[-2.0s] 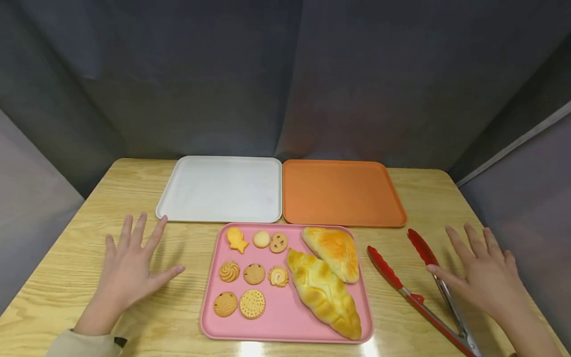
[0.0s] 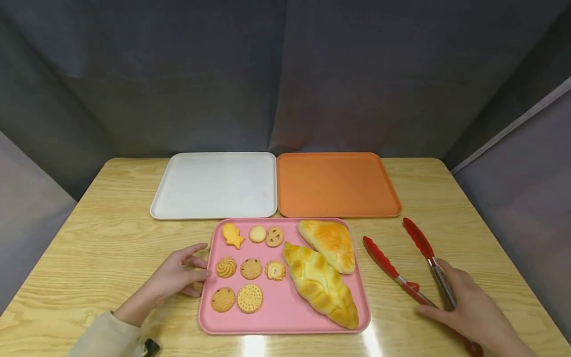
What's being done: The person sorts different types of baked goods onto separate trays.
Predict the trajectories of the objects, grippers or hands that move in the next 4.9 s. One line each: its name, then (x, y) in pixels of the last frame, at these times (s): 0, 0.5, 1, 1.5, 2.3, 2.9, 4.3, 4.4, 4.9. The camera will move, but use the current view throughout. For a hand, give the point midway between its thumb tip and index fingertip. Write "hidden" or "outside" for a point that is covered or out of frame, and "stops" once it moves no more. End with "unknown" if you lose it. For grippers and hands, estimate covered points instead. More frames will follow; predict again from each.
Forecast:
red and steel tongs: (419, 275) (420, 275) (419, 274) (420, 270) (423, 272) (416, 273) (390, 260) (387, 260) (379, 260)
right hand: (431, 280) (430, 280) (430, 281) (432, 277) (434, 278) (430, 280) (404, 265) (401, 264) (392, 263)

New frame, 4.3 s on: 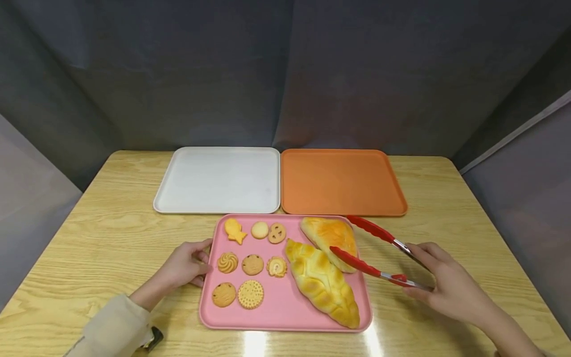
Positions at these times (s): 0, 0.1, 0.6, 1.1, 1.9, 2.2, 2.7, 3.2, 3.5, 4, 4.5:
red and steel tongs: (393, 261) (390, 260) (382, 260) (380, 261) (379, 262) (382, 261) (382, 262) (386, 261) (387, 259) (385, 258) (381, 258)
right hand: (408, 266) (405, 264) (396, 263) (393, 263) (391, 265) (394, 267) (396, 265) (400, 264) (401, 263) (400, 260) (396, 261)

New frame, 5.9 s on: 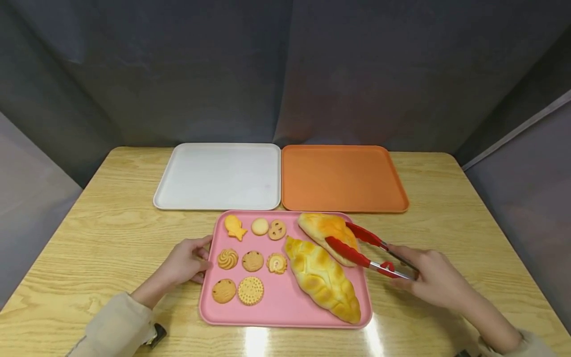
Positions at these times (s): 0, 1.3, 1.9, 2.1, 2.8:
red and steel tongs: (383, 257) (378, 224) (361, 199) (354, 192) (330, 169)
triangular golden pastry: (330, 235) (324, 201) (310, 179) (304, 173) (281, 153)
right hand: (393, 261) (390, 228) (374, 204) (368, 197) (343, 174)

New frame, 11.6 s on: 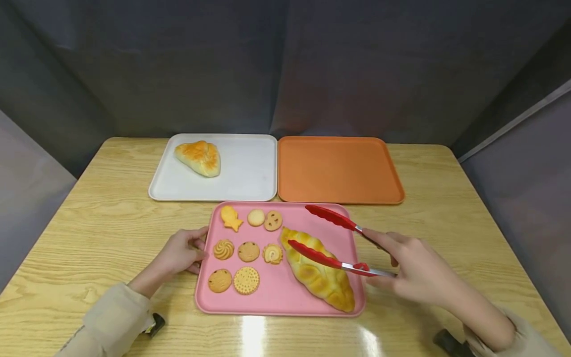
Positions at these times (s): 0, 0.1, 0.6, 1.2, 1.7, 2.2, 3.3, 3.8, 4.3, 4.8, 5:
red and steel tongs: (355, 250) (359, 253) (362, 276) (361, 287) (360, 286) (361, 283) (356, 261) (349, 248) (336, 231) (327, 211) (324, 204)
large yellow croissant: (317, 269) (317, 269) (317, 269) (317, 269) (318, 264) (319, 257) (314, 236) (307, 220) (294, 205) (287, 185) (284, 178)
right hand: (368, 253) (372, 257) (377, 275) (374, 287) (373, 286) (371, 283) (368, 265) (364, 251) (349, 233) (339, 214) (336, 208)

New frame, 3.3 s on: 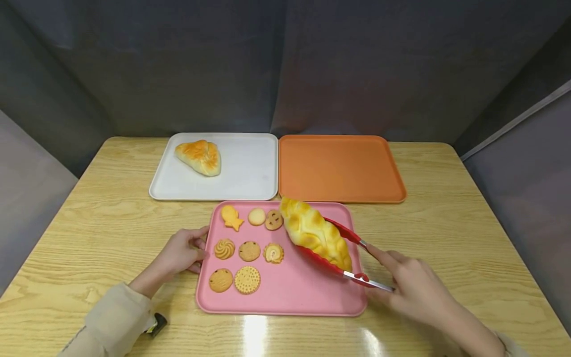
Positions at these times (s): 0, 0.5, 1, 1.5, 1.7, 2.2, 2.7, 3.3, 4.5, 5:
red and steel tongs: (358, 261) (351, 248) (337, 231) (328, 210) (325, 204) (309, 190) (293, 180) (282, 175) (265, 173) (267, 174)
large yellow croissant: (315, 235) (308, 219) (295, 204) (288, 184) (285, 177) (272, 164) (258, 157) (251, 156) (243, 161) (245, 164)
right hand: (370, 264) (365, 251) (351, 232) (340, 214) (337, 208) (320, 192) (304, 183) (293, 177) (279, 182) (281, 183)

